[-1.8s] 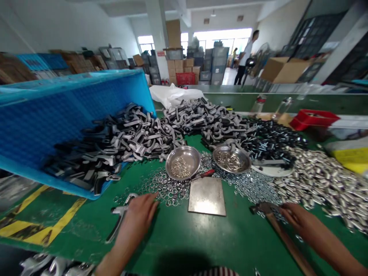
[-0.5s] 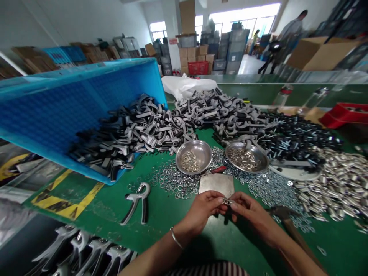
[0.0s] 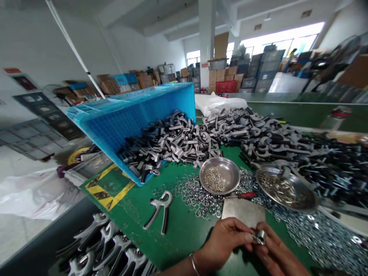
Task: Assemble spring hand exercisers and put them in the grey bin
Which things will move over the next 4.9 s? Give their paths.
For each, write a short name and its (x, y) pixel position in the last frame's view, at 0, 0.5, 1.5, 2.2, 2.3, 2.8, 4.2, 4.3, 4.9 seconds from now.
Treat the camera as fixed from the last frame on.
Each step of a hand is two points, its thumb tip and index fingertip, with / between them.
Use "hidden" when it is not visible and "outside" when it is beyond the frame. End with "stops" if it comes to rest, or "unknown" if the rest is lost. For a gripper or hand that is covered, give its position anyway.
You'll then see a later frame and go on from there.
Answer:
grey and black T-shaped exerciser handle: hidden hidden (233, 231) (192, 238) (184, 233) (226, 223) (241, 232) (241, 230) (250, 238)
shiny metal coil spring: (260, 237) (264, 232) (258, 233) (189, 218) (183, 215) (222, 215) (233, 210) (233, 209) (239, 218)
black adjustment screw: hidden hidden hidden hidden hidden hidden hidden (351, 229) (266, 248)
left hand: (254, 240)/(250, 235) (192, 170)/(200, 162) (238, 235)/(236, 217) (197, 221)/(199, 226) (191, 217)/(192, 223) (228, 217)/(231, 217) (243, 212)/(246, 223) (243, 211)/(247, 222) (251, 224)/(254, 233)
right hand: (266, 237)/(259, 229) (266, 237)/(261, 227) (256, 235)/(257, 231) (213, 221)/(209, 222) (211, 219)/(207, 223) (239, 225)/(232, 225) (358, 217)/(355, 217) (345, 227)/(341, 222) (271, 258)/(266, 248)

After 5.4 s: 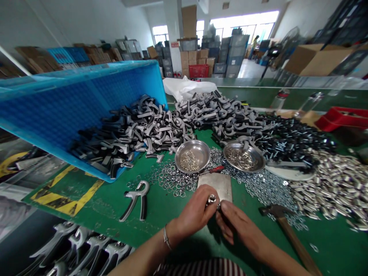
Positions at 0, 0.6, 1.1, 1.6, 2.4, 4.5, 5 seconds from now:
wooden-handled claw hammer: (289, 231) (289, 231) (289, 231) (289, 231) (289, 231) hidden (255, 210)
round steel bowl of short rivets: (193, 156) (193, 156) (193, 156) (193, 156) (192, 157) (207, 138) (207, 138)
grey and black T-shaped exerciser handle: (212, 202) (206, 209) (205, 204) (212, 207) (213, 188) stops
shiny metal coil spring: (212, 199) (206, 206) (202, 194) (211, 204) (221, 185) stops
black adjustment screw: (219, 207) (215, 217) (215, 211) (218, 215) (218, 198) stops
left hand: (217, 199)/(218, 201) (213, 205)/(212, 208) (208, 198)/(209, 203) (216, 204)/(217, 207) (179, 157)/(176, 156) (248, 161)/(245, 156) (217, 173)/(216, 175)
right hand: (220, 204)/(217, 221) (215, 209)/(210, 238) (211, 216)/(212, 223) (220, 211)/(214, 228) (234, 187)/(227, 190) unknown

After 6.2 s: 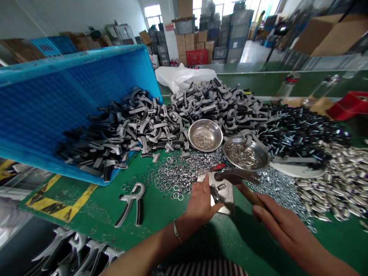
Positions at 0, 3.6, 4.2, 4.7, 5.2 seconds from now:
wooden-handled claw hammer: (251, 198) (265, 219) stops
grey and black T-shaped exerciser handle: (214, 194) (204, 231) (203, 235) (210, 235) (214, 220)
grey and black hooked exerciser handle: hidden (188, 206) (219, 235) (220, 236) (221, 221)
shiny metal coil spring: (221, 186) (205, 217) (217, 207) (222, 216) hidden
left hand: (223, 205)/(209, 176) (193, 203)/(195, 193) (210, 209)/(213, 215) (213, 223)/(215, 211) (221, 199)/(223, 189)
right hand: (250, 208)/(240, 196) (207, 218)/(191, 221) (215, 214)/(218, 222) (219, 226)/(217, 231) (222, 209)/(214, 204)

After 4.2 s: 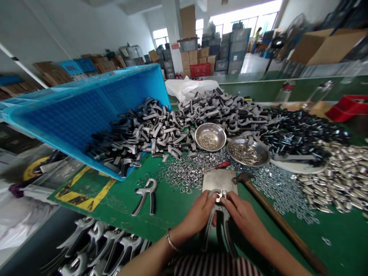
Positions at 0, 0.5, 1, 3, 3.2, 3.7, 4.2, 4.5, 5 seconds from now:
wooden-handled claw hammer: (265, 205) (265, 205) (265, 205) (265, 205) (265, 205) (265, 205) (258, 190) (255, 185) (247, 174)
grey and black T-shaped exerciser handle: (212, 218) (217, 217) (220, 206) (218, 187) (217, 188) (215, 188) (214, 190) (213, 192) (220, 183)
grey and black hooked exerciser handle: (225, 220) (226, 220) (227, 208) (224, 183) (223, 183) (222, 182) (223, 185) (225, 187) (225, 184)
shiny metal coil spring: (223, 195) (228, 201) hidden hidden (226, 177) stops
left hand: (217, 193)/(219, 201) (220, 205)/(221, 198) (226, 186)/(228, 180) (243, 153)/(244, 155) (242, 152)/(243, 154) (222, 156)/(222, 159) (217, 175)/(217, 178) (225, 178)/(223, 180) (225, 188)/(218, 165)
right hand: (222, 198)/(224, 206) (225, 205)/(224, 211) (227, 193)/(220, 190) (247, 177)/(244, 178) (234, 171)/(233, 173) (229, 169)/(230, 173) (246, 182)/(250, 180) (254, 190)/(257, 192) (243, 183)/(236, 176)

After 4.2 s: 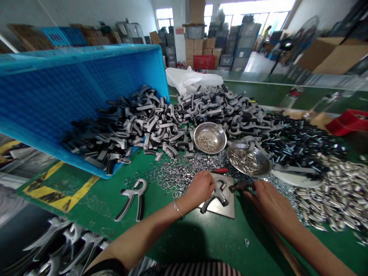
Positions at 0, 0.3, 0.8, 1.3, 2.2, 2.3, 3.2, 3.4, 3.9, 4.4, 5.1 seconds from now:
wooden-handled claw hammer: (260, 209) (258, 202) (253, 195) (265, 217) (262, 210) stops
red-handled screwdriver: (219, 171) (219, 171) (219, 171) (219, 171) (233, 165) (228, 171) (221, 178) (215, 168) (227, 176) (247, 165) (239, 186)
grey and black T-shaped exerciser handle: (210, 199) (208, 202) (217, 192) (207, 197) (206, 195) (206, 197) (205, 198) (205, 197) stops
shiny metal coil spring: (223, 186) (223, 186) (224, 186) (217, 184) (207, 181) (205, 181) (208, 180) stops
left hand: (215, 182)/(214, 186) (223, 187)/(220, 188) (221, 197)/(216, 172) (216, 186)/(211, 170) (211, 183)/(209, 181) (211, 195)/(203, 183) (211, 198)/(205, 186) (210, 197)/(205, 186) (210, 197)/(206, 186) (211, 196)/(206, 186) (208, 143)/(208, 145)
right hand: (244, 193)/(248, 190) (253, 204)/(255, 205) (244, 198)/(235, 187) (259, 206)/(254, 199) (227, 169)/(224, 167) (223, 171)/(223, 171) (215, 180)/(218, 180) (215, 169)/(215, 173) (220, 179)/(222, 179) (235, 169)/(231, 176) (215, 149)/(215, 151)

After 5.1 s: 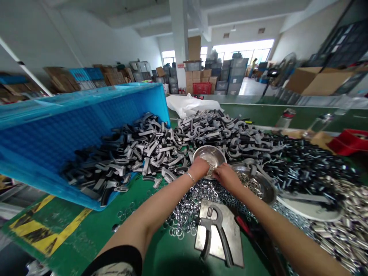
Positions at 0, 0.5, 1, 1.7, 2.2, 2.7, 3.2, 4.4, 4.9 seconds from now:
wooden-handled claw hammer: (276, 251) (276, 251) (276, 251) (276, 251) (276, 251) (276, 251) (276, 251) (284, 265) (246, 262)
grey and black T-shaped exerciser handle: (208, 232) (208, 232) (208, 237) (209, 240) (209, 241) (208, 240) (209, 240) stops
grey and black hooked exerciser handle: (222, 232) (222, 232) (223, 234) (222, 235) (223, 236) (222, 238) (221, 238) (226, 249) (226, 249)
shiny metal coil spring: (210, 212) (210, 212) (210, 212) (210, 212) (210, 211) (208, 210) (210, 212) (218, 219) hidden
left hand: (207, 168)/(208, 170) (211, 179)/(211, 181) (212, 220)/(209, 221) (212, 233)/(213, 225) (207, 237)/(214, 223) (205, 234)/(213, 220) (206, 233)/(214, 221) (211, 170)/(209, 168) (210, 184)/(210, 183)
right hand: (215, 175)/(216, 177) (212, 170)/(214, 165) (209, 167)/(210, 164) (233, 224)/(238, 232) (229, 236)/(233, 243) (216, 224)/(213, 224) (219, 225)/(215, 228) outside/(284, 266) outside

